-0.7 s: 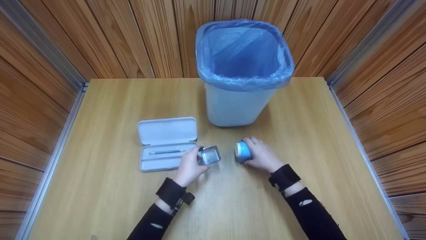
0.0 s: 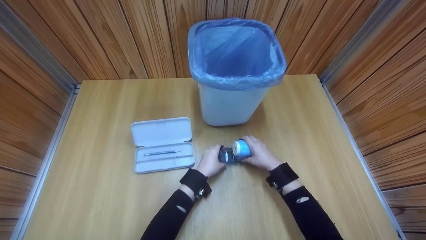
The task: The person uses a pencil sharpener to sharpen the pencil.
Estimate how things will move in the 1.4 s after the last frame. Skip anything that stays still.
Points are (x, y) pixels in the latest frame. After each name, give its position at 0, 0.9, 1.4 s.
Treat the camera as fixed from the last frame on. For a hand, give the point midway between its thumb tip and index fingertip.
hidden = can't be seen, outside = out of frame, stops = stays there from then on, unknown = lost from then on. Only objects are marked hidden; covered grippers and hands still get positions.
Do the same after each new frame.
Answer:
left hand: (227, 156) (239, 155) (240, 154)

